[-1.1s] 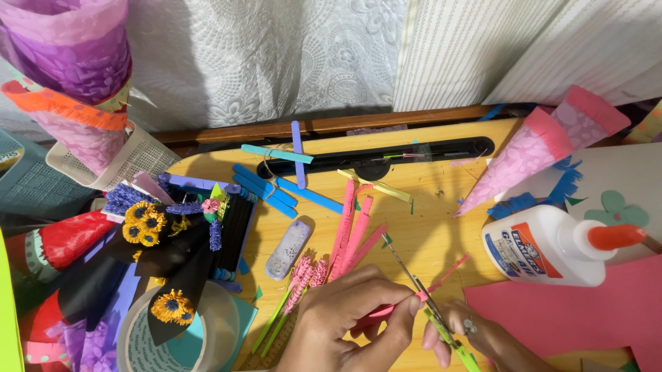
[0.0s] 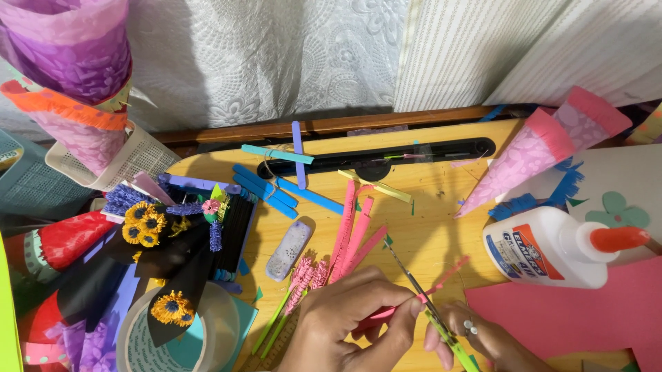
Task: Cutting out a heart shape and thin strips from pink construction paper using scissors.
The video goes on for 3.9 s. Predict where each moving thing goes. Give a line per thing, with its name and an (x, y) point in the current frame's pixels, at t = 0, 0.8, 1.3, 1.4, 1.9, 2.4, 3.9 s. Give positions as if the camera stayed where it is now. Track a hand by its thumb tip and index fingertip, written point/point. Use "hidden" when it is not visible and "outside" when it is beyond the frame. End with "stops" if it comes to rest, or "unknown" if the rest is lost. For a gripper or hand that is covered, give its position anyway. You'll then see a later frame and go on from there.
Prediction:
left hand: (420, 304)/(416, 324) (420, 303)/(417, 328) (421, 304)/(417, 323) (421, 303)/(416, 325) (417, 302)/(417, 322) (418, 299)/(419, 313) (424, 303)/(432, 333)
right hand: (461, 310)/(432, 350) (474, 329)/(433, 350) (456, 306)/(430, 347) (453, 312)/(431, 347) (463, 310)/(432, 347) (453, 308)/(434, 345) (452, 322)/(431, 345)

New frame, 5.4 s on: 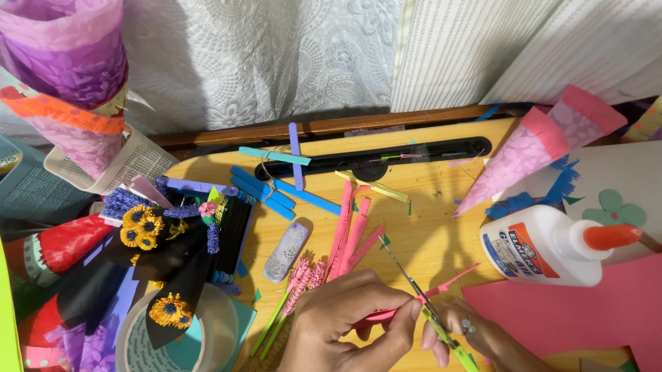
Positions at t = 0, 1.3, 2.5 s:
left hand: (422, 301)/(430, 338) (419, 301)/(429, 334) (419, 301)/(421, 320)
right hand: (453, 323)/(431, 345) (472, 330)/(432, 350) (451, 302)/(428, 344)

